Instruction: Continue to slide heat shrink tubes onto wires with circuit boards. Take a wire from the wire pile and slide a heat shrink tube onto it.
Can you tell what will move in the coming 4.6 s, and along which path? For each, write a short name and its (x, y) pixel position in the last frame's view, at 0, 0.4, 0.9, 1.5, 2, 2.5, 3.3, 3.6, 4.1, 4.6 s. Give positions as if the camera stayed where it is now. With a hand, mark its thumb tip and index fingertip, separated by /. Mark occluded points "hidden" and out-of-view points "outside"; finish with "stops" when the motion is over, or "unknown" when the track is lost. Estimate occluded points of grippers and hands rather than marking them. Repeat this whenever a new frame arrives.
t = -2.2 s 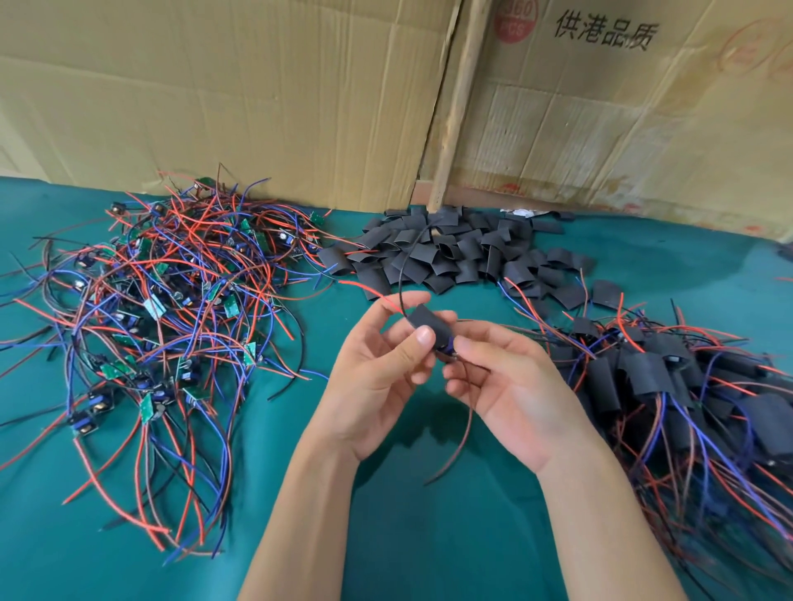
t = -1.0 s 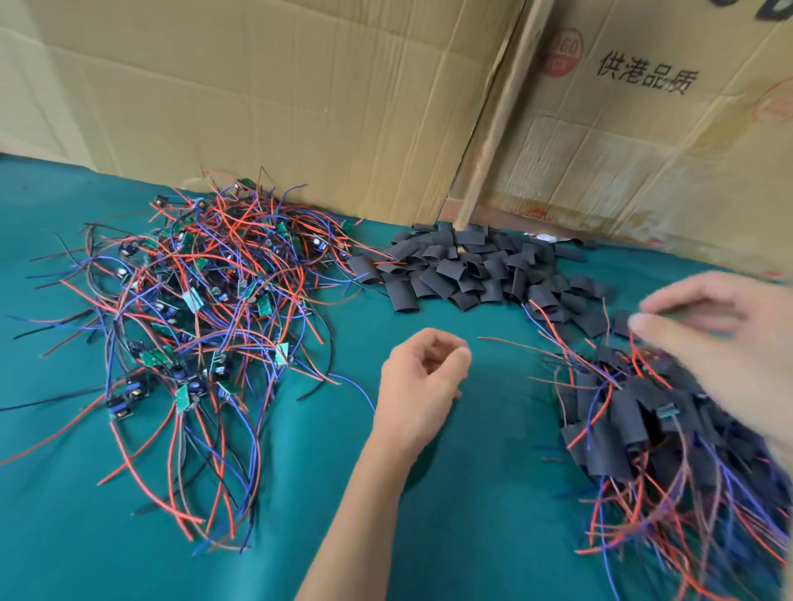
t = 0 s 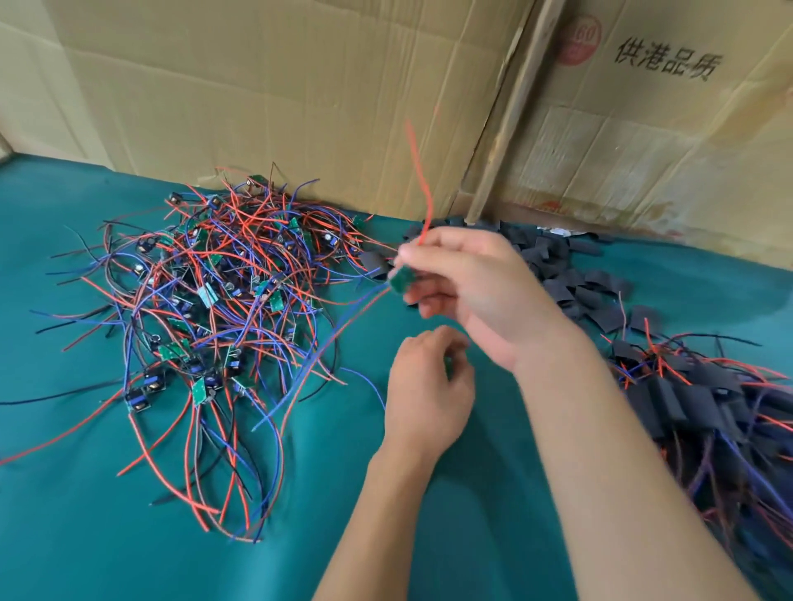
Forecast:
small circuit board with wires: (401, 279) (468, 329) (432, 349) (411, 343) (432, 350) (452, 352) (452, 353) (455, 355) (459, 368) (485, 338)
black heat shrink tube: (413, 288) (413, 288) (418, 303) (424, 322) (455, 349) (588, 304) (594, 297) (552, 298) (489, 332) (516, 319)
left hand: (454, 359)/(464, 359) (433, 307)/(483, 316) (421, 332)/(431, 334) (402, 325)/(412, 332) (424, 339)/(435, 348) (447, 359)/(468, 352) (447, 356)/(471, 352) (452, 358)/(473, 353) (480, 364)/(459, 316) (472, 348)/(481, 347)
right hand: (397, 255)/(403, 265) (466, 303)/(456, 302) (406, 286)/(419, 287) (427, 343)/(434, 315) (464, 357)/(451, 356) (569, 309)/(568, 303) (572, 300)/(572, 292) (529, 307)/(528, 300) (480, 342)/(476, 343) (501, 329)/(502, 323)

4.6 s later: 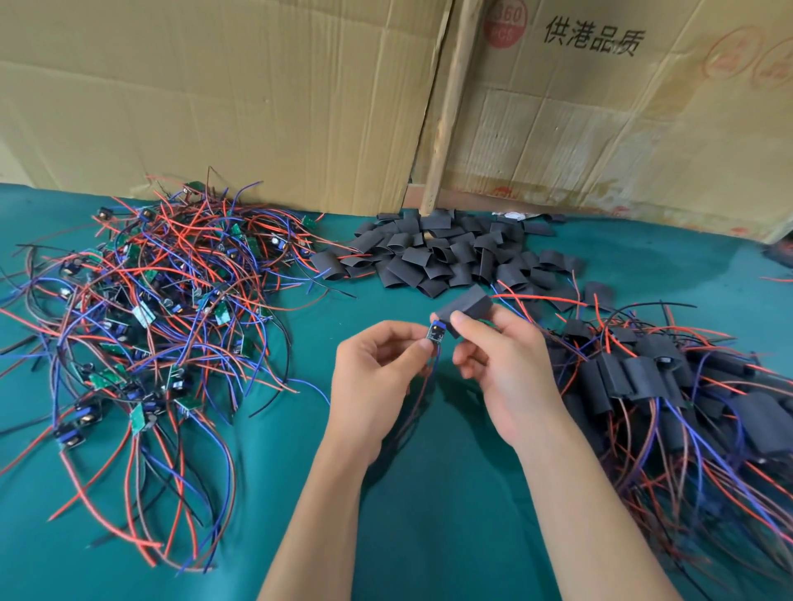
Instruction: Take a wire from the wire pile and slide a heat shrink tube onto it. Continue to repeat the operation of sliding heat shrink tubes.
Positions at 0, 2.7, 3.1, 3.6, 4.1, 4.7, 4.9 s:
small circuit board with wires: hidden (344, 255) (419, 324) (397, 322) (385, 342) (388, 342) (395, 346)
black heat shrink tube: hidden hidden hidden hidden hidden (413, 300) (407, 332)
left hand: (425, 342)/(433, 340) (396, 336)/(413, 329) (399, 324)/(416, 312) (403, 326)/(400, 308) (384, 328)/(400, 325) (384, 326)/(398, 324) (395, 329)/(409, 333)
right hand: (452, 320)/(451, 313) (347, 240)/(352, 242) (429, 318)/(429, 321) (401, 308)/(388, 311) (418, 276)/(422, 277) (428, 304)/(432, 310) (416, 352)/(419, 350)

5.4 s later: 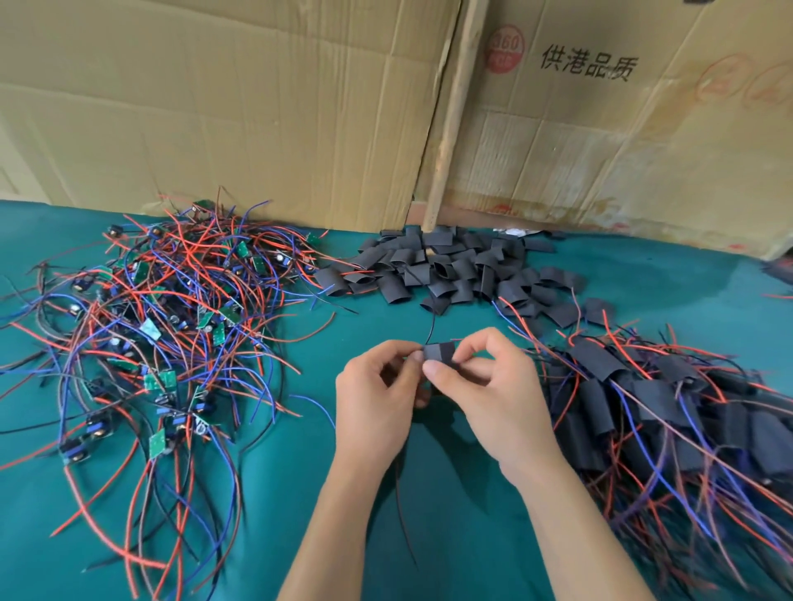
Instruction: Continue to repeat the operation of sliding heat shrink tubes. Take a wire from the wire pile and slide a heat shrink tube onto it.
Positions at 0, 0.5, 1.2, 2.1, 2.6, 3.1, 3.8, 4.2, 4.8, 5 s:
small circuit board with wires: (416, 369) (423, 376) (422, 377) (443, 364) (440, 364) hidden hidden hidden hidden hidden
black heat shrink tube: (439, 354) (574, 308) (494, 321) (471, 352) (462, 354) (610, 355) hidden hidden hidden hidden
small circuit board with wires: hidden hidden hidden hidden hidden hidden hidden (270, 306) (430, 368) (424, 369)
left hand: (413, 357)/(426, 360) (432, 370)/(444, 374) (430, 367)/(441, 377) (436, 373)/(423, 353) (437, 373)/(426, 370) (433, 367)/(431, 375) (431, 377)/(437, 375) (414, 362)/(420, 358) (430, 346)/(452, 338) (431, 345)/(444, 352)
right hand: (428, 367)/(456, 362) (562, 303)/(592, 302) (474, 317)/(512, 298) (463, 352)/(473, 340) (452, 357)/(451, 345) (586, 316)/(602, 330) (241, 366)/(245, 353) (309, 282)/(307, 276) (452, 323)/(435, 324) (425, 328)/(397, 308)

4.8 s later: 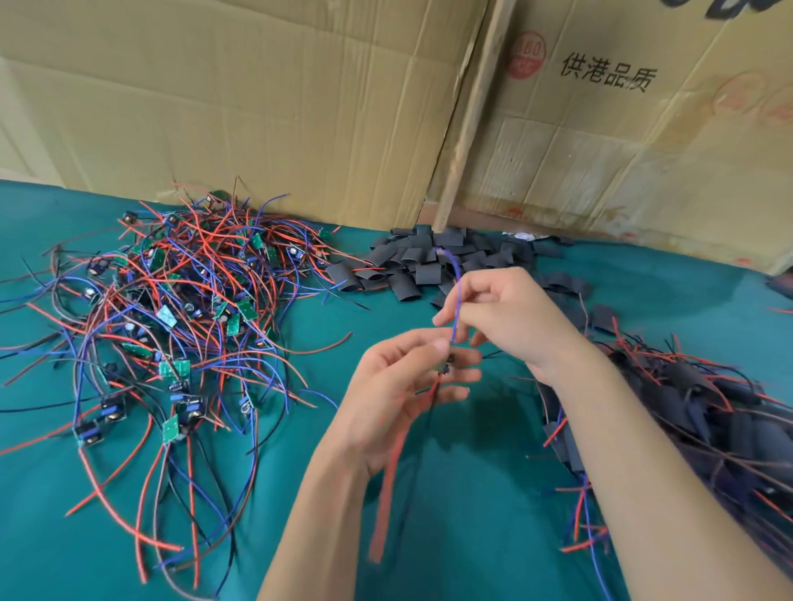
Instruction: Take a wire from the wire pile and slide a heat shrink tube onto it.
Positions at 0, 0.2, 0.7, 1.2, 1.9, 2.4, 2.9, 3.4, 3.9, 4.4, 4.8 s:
small circuit board with wires: (444, 366) (437, 366) (415, 376) (414, 366) (428, 373) (432, 377) (445, 383) (443, 384) (445, 380) (455, 386) (460, 375)
black heat shrink tube: hidden hidden hidden (466, 280) (449, 369) (574, 308) (576, 314) (560, 327) (483, 355) (477, 363) (492, 356)
left hand: (445, 344)/(468, 337) (445, 343)/(457, 350) (414, 352)/(432, 351) (400, 340)/(412, 338) (429, 357)/(447, 353) (435, 362)/(461, 355) (431, 385)/(482, 349) (434, 383)/(480, 353) (443, 367)/(453, 339) (445, 403)/(455, 337) (451, 385)/(457, 372)
right hand: (466, 322)/(449, 323) (439, 326)/(411, 305) (429, 292)/(457, 283) (488, 286)/(487, 293) (435, 383)/(453, 370) (569, 309)/(581, 302) (572, 311)/(589, 308) (563, 327)/(562, 314) (473, 360)/(492, 336) (466, 367)/(483, 347) (484, 358)/(499, 339)

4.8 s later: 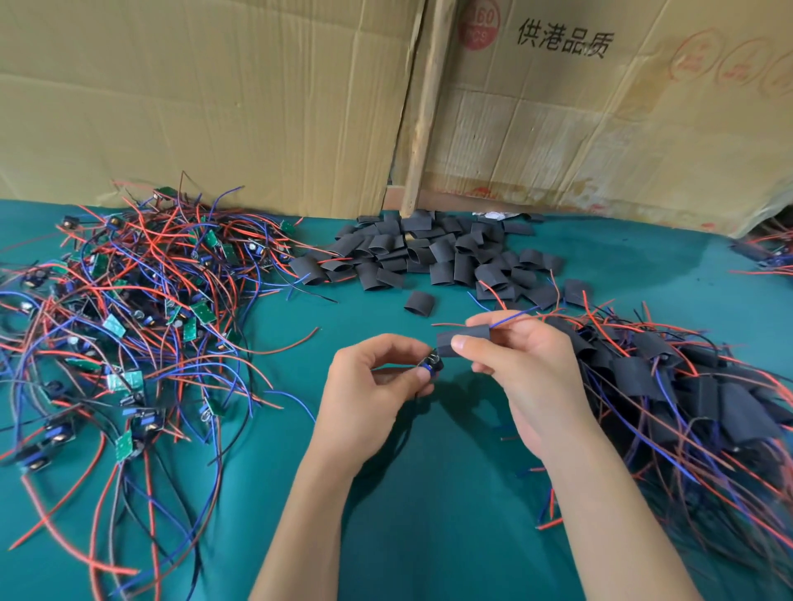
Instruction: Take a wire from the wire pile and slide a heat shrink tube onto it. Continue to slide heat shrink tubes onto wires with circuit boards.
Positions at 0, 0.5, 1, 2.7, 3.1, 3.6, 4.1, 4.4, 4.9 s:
black heat shrink tube: (462, 341) (462, 346) (444, 356) hidden hidden hidden hidden hidden hidden
small circuit board with wires: hidden hidden hidden (306, 276) (370, 325) (337, 354) (405, 320) (386, 352) (383, 368)
green circuit board with wires: hidden hidden hidden (233, 323) (307, 312) (320, 315) hidden hidden hidden
left hand: (423, 374)/(427, 360) (424, 368)/(430, 353) (440, 355)/(426, 362) (379, 345)/(389, 329) (353, 319)/(367, 312) (343, 325)/(334, 370) (383, 323)/(396, 341) (372, 327)/(390, 329) (369, 333)/(378, 321)
right hand: (453, 344)/(468, 323) (455, 345)/(463, 335) (435, 344)/(431, 336) (317, 274)/(327, 293) (387, 357)/(399, 392) (379, 334)/(384, 331) (405, 308)/(398, 313) (391, 334)/(389, 341) (410, 309)/(424, 293)

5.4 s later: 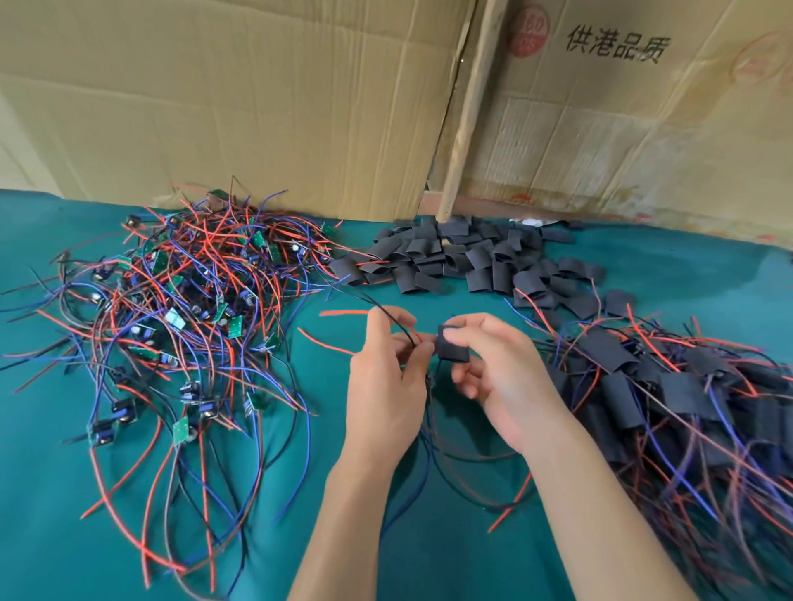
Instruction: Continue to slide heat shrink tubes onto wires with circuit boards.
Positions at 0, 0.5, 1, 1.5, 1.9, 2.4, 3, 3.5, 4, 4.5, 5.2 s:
small circuit board with wires: (421, 366) (437, 365) (458, 353) (416, 396) (422, 395) (422, 395) (419, 396) (421, 393) (432, 397) (435, 399) (454, 381)
black heat shrink tube: (452, 344) (452, 352) (491, 321) (432, 364) (471, 317) (481, 310) (491, 304) (465, 323) (432, 345) (444, 336) (459, 340)
left hand: (423, 345)/(416, 329) (432, 350)/(412, 271) (412, 332)/(430, 326) (408, 322)/(430, 334) (412, 333)/(428, 317) (412, 323)/(430, 324) (433, 344)/(446, 330) (431, 342)/(438, 333) (436, 371)/(452, 321) (439, 331)/(468, 345) (440, 328)/(491, 332)
right hand: (445, 341)/(447, 334) (437, 346)/(443, 335) (473, 315)/(487, 304) (432, 358)/(410, 342) (483, 313)/(467, 283) (486, 296)/(506, 314) (493, 289)/(511, 301) (460, 315)/(486, 305) (423, 338)/(428, 336) (456, 313)/(449, 300) (490, 272)/(495, 259)

